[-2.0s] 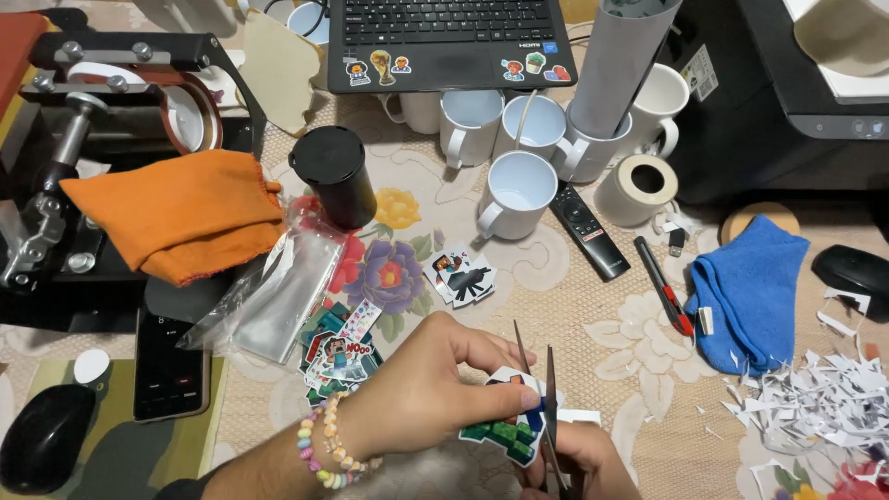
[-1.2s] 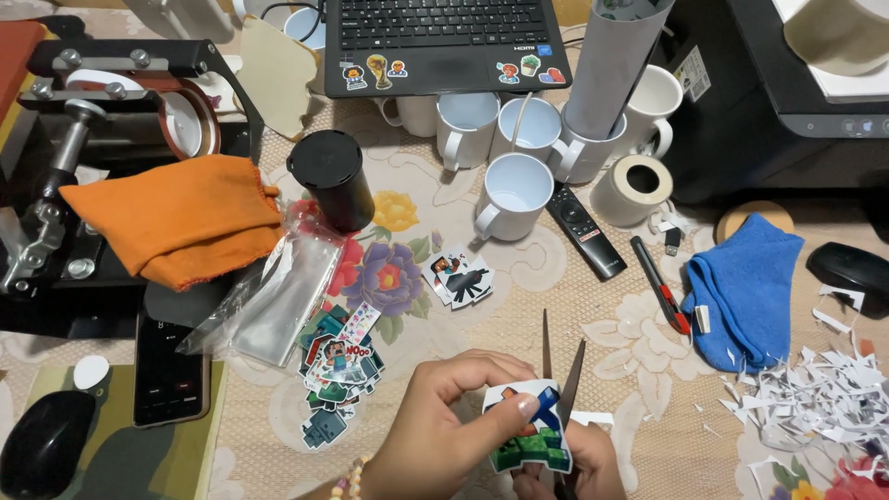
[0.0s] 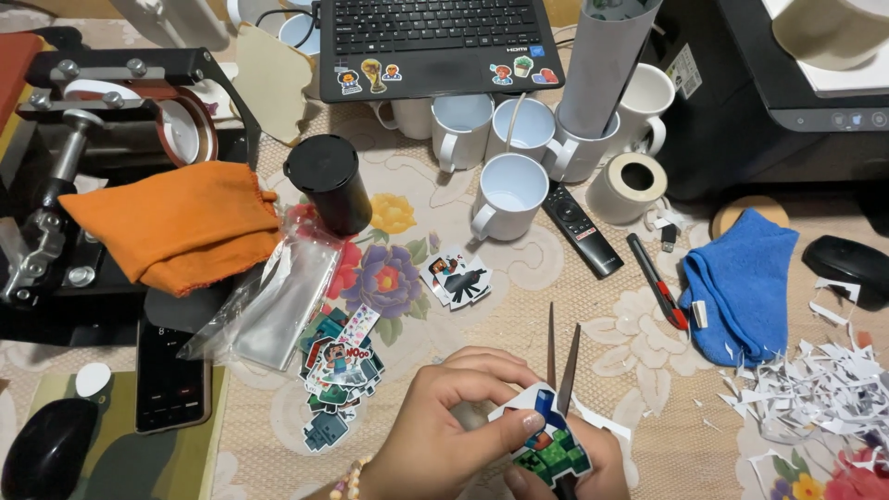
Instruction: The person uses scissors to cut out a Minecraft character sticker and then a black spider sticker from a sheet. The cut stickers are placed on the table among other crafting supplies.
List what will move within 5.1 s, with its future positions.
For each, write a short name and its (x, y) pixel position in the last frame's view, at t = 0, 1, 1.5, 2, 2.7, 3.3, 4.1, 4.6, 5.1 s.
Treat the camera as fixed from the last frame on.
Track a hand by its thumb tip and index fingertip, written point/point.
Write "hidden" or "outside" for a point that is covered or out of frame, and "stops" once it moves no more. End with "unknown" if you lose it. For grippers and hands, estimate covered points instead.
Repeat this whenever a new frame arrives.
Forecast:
black-handled scissors: (560, 417) (558, 429) (553, 429) (556, 416) (553, 419) (550, 411) (553, 429) (546, 433) (545, 433)
Minecraft Steve and creeper sticker: (542, 436) (524, 419) (512, 401) (512, 386) (506, 392) (509, 368) (512, 373) (518, 379) (518, 384)
left hand: (541, 419)/(535, 413) (530, 398)/(529, 398) (524, 377)/(521, 381) (523, 375)/(528, 374) (521, 384)/(524, 377) (528, 380)/(511, 424) (521, 389)/(532, 366) (518, 399)/(526, 393) (521, 405)/(510, 414)
right hand: (505, 462)/(504, 436) (502, 459)/(499, 403) (501, 459)/(548, 475) (499, 443)/(542, 460) (498, 460)/(542, 470) (497, 430)/(531, 449) (502, 458)/(542, 466) (500, 489)/(545, 488) (498, 494)/(544, 489)

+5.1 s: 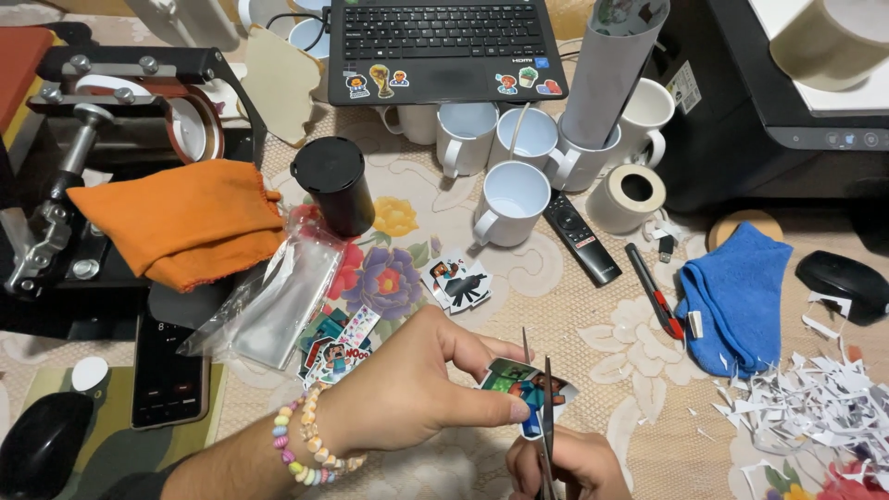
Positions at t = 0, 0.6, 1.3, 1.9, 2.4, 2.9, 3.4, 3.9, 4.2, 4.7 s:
black-handled scissors: (546, 439) (544, 448) (550, 443) (541, 440) (544, 442) (548, 438) (542, 433) (545, 420) (544, 424) (545, 428)
Minecraft Steve and creeper sticker: (524, 389) (526, 401) (521, 405) (508, 397) (512, 417) (517, 423) (514, 426) (519, 423) (519, 430) (518, 430)
left hand: (526, 410)/(515, 418) (529, 420)/(520, 424) (529, 419)/(524, 429) (530, 427)/(521, 366) (525, 388)/(525, 385) (517, 397)/(518, 391) (510, 398)/(508, 393) stops
right hand: (498, 499)/(544, 496) outside/(533, 496) (499, 487)/(520, 476) (492, 474)/(537, 485) (494, 480)/(532, 483) (499, 472)/(522, 481) (500, 467)/(491, 424) (499, 443)/(500, 421) (502, 464)/(519, 419) (500, 461)/(498, 425)

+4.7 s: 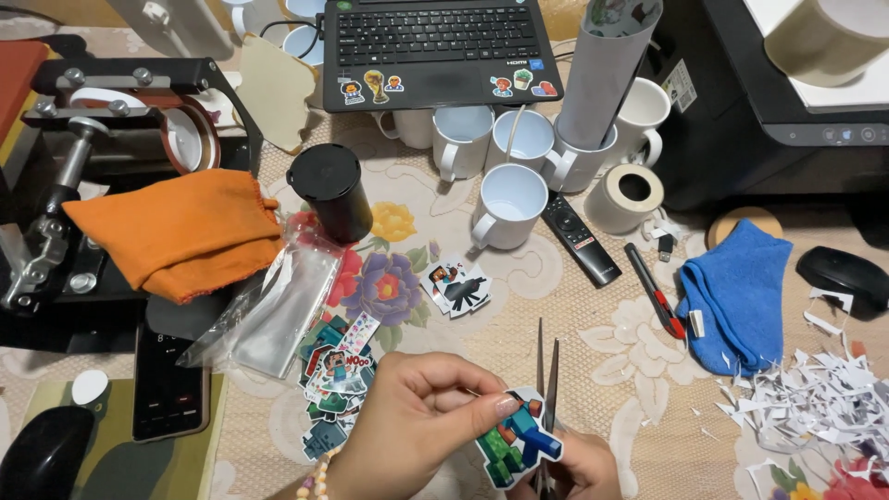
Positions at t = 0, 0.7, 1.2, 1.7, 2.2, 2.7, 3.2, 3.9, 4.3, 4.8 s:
black-handled scissors: (546, 433) (564, 422) (570, 429) (601, 422) (556, 440) (556, 438) (556, 437) (553, 444) (551, 446) (554, 438)
Minecraft Steve and creeper sticker: (518, 437) (530, 415) (527, 414) (523, 394) (516, 394) (516, 400) (516, 401) (511, 401) (510, 408) (510, 394)
left hand: (512, 404)/(508, 401) (539, 412)/(552, 383) (540, 413)/(546, 399) (534, 388)/(536, 374) (536, 385)/(523, 406) (537, 392)/(528, 412) (537, 392)/(534, 408) (531, 392)/(546, 380) (529, 406)/(540, 400) (535, 404)/(517, 455)
right hand: (501, 468)/(498, 432) (520, 446)/(561, 408) (525, 449)/(531, 415) (556, 456)/(567, 426) (505, 464)/(539, 478) (506, 457)/(515, 447) (506, 458)/(515, 412) (499, 469)/(538, 486) (501, 478)/(541, 488) (502, 460)/(536, 480)

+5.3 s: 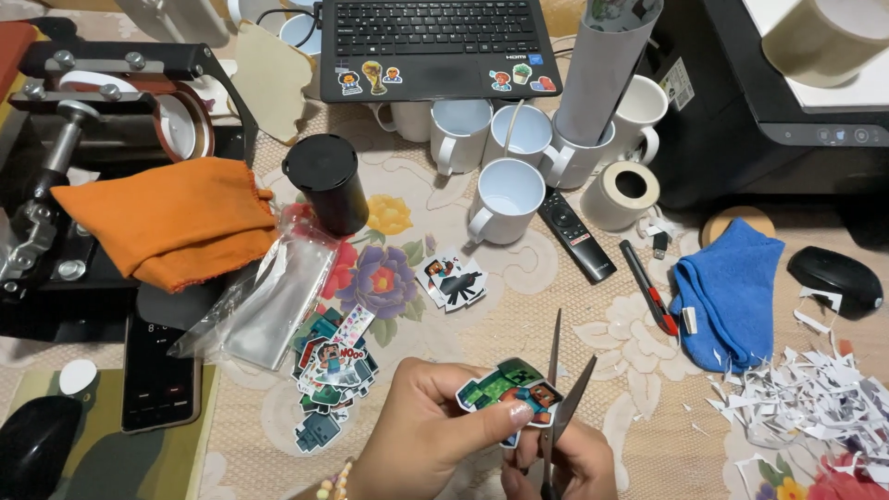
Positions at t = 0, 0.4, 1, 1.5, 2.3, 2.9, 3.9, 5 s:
black-handled scissors: (549, 437) (548, 445) (530, 449) (537, 450) (539, 444) (547, 435) (548, 428) (557, 441)
Minecraft Steve and creeper sticker: (510, 394) (505, 395) (506, 409) (504, 404) (492, 410) (507, 431) (510, 430) (504, 426)
left hand: (535, 409)/(513, 452) (523, 413)/(488, 436) (519, 433)/(472, 446) (518, 428)/(499, 441) (519, 445)/(519, 383) (514, 412)/(509, 409) (518, 403)/(508, 410) (525, 397)/(505, 405)
right hand: (498, 462)/(524, 470) (505, 481)/(545, 484) outside outside (496, 488)/(499, 452) (503, 465)/(495, 451) (496, 432)/(492, 385) (519, 441)/(501, 423)

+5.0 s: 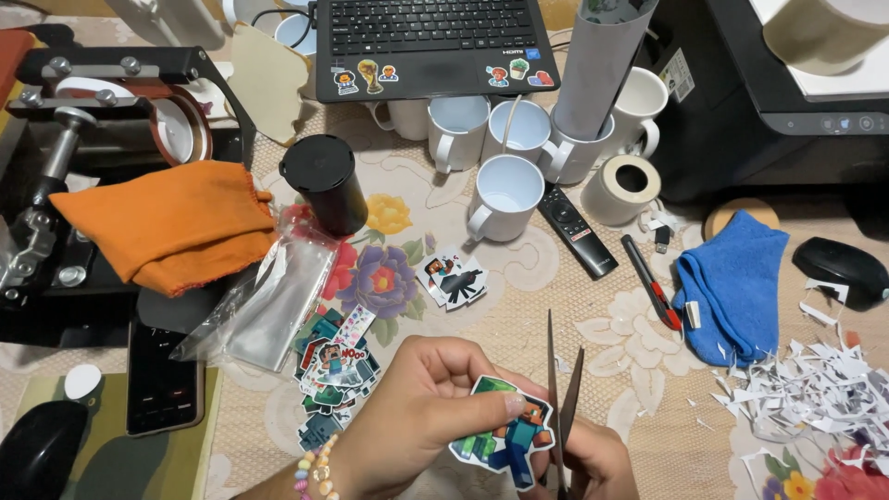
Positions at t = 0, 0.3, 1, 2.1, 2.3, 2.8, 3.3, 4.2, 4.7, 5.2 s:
black-handled scissors: (560, 444) (553, 443) (555, 442) (555, 365) (553, 369) (471, 447) (486, 454) (418, 391) (429, 396) (430, 396)
Minecraft Steve and creeper sticker: (506, 431) (507, 429) (501, 430) (348, 344) (339, 347) (335, 357) stops
small white paper scrap: hidden hidden hidden hidden hidden (550, 368) (550, 368) (621, 358) (584, 331) hidden
left hand: (526, 402)/(505, 409) (525, 400)/(517, 404) (525, 403)/(500, 405) (350, 331)/(361, 325) (331, 333)/(339, 317) (478, 431)/(476, 416) (446, 395)/(464, 356) (414, 366)/(426, 378) (425, 370)/(438, 382) (428, 368)/(440, 383)
right hand: (522, 445)/(503, 427) (510, 455)/(495, 411) (509, 477)/(544, 486) (527, 366)/(534, 362) (526, 370)/(532, 363) outside (463, 499)/(488, 449) (627, 358)/(643, 364) (586, 345)/(591, 333) (554, 311)/(565, 319)

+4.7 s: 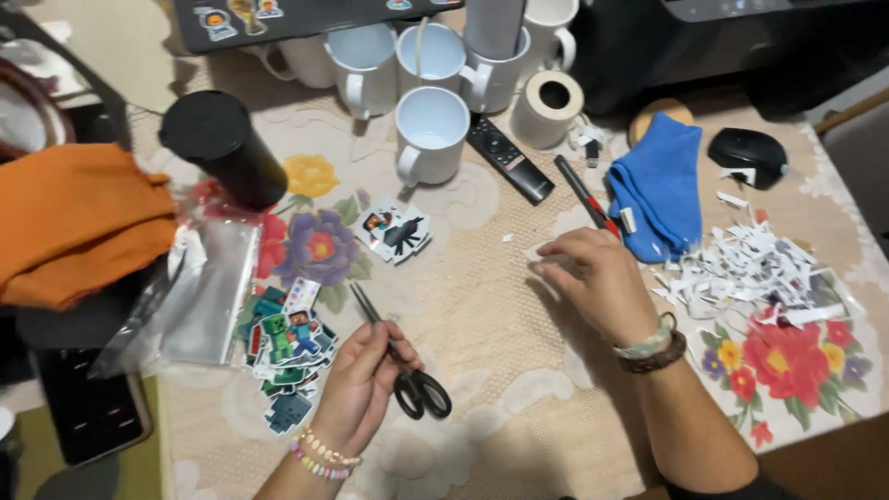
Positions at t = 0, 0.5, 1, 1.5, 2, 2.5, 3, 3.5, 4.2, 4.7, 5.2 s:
black-handled scissors: (393, 351) (394, 351) (382, 351) (391, 357) (469, 297) (469, 278) (454, 300) (461, 288) (485, 310) (530, 233) (534, 231)
black spider sticker: (403, 233) (403, 233) (403, 233) (403, 233) (399, 233) (355, 241) (405, 298) (415, 296) (435, 331) (429, 301) (445, 285)
left hand: (384, 327)/(399, 335) (387, 324)/(401, 336) (369, 331)/(389, 342) (387, 318)/(397, 331) (401, 251)/(379, 225) (367, 260)/(359, 254) (410, 317)/(408, 307) (405, 317)/(411, 314) (428, 383)/(381, 330) (419, 298)/(409, 288) (456, 279)/(457, 274)
right hand: (536, 269)/(540, 257) (502, 243)/(513, 249) (802, 248)/(802, 249) (412, 389)/(389, 356) (441, 328)/(453, 296) (436, 302)/(449, 280) (422, 320)/(442, 307) (431, 311)/(450, 306) (458, 338)/(465, 324) (482, 268)/(499, 245) (477, 265)/(506, 253)

